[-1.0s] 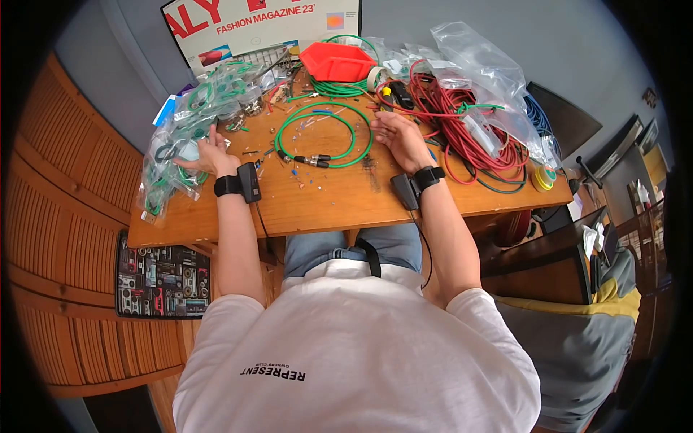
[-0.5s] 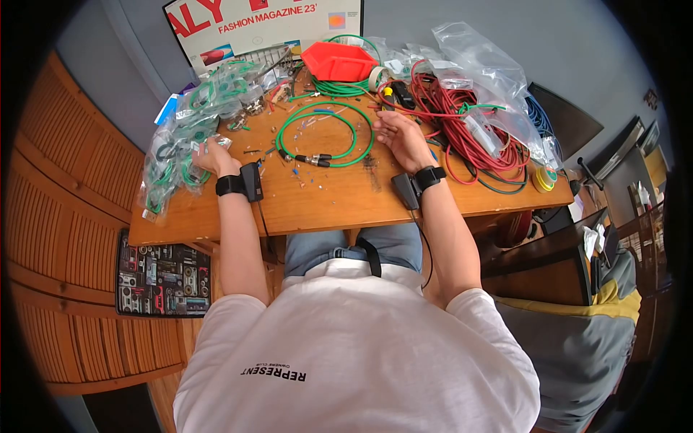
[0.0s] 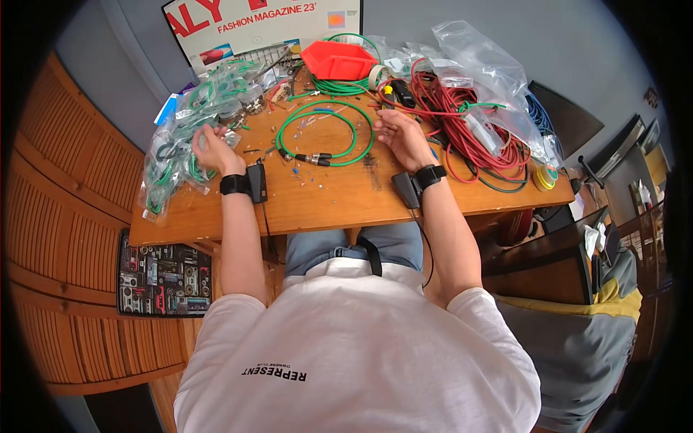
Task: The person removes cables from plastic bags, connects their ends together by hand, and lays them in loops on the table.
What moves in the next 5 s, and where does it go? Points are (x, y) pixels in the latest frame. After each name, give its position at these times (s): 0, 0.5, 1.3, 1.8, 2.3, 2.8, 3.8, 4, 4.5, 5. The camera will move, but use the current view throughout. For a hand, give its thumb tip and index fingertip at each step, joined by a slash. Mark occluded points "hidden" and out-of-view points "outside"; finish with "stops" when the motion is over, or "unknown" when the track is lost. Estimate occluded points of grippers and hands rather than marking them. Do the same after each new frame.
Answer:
clear plastic bag with white label: (213, 147) (207, 158) (205, 161) (216, 158) (230, 142) (351, 127) (352, 109) (373, 91) (395, 50) (395, 50)
small coiled green cable: (200, 165) (200, 169) (201, 169) (211, 166) (227, 152) (345, 136) (310, 104) (293, 100) (328, 112) (339, 114)
left hand: (209, 128)/(198, 131) (217, 137)/(207, 148) (214, 134)/(215, 136) (207, 156)/(208, 156) (218, 123)/(215, 121) (340, 106)/(342, 102) (291, 102)/(294, 97) (273, 104)/(277, 101) (302, 105)/(309, 101) (311, 107)/(322, 99)
right hand: (388, 115)/(381, 113) (388, 115)/(381, 113) (388, 114)/(380, 112) (388, 115)/(379, 110) (387, 115)/(377, 111) (370, 126)/(363, 124) (378, 89)/(374, 97) (401, 83)/(396, 85) (348, 118)/(349, 107) (353, 117)/(350, 116)

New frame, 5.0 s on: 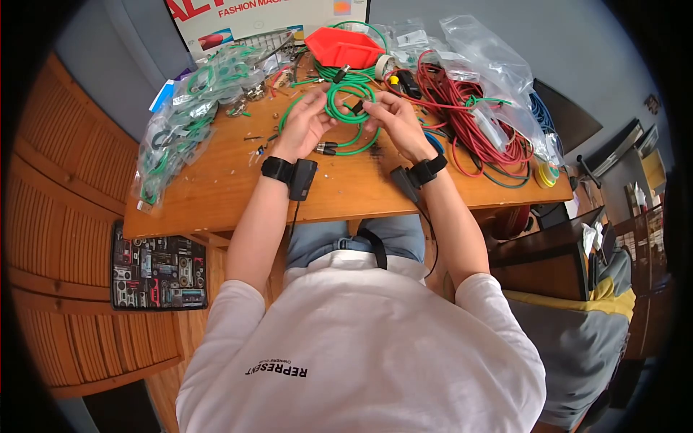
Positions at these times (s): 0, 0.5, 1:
small coiled green cable: (350, 102) (362, 114) (352, 113)
left hand: (320, 94)/(331, 86) (333, 106)/(342, 97) (329, 106)/(339, 95)
right hand: (365, 106)/(361, 104) (359, 114)/(373, 112) (361, 119)/(370, 116)

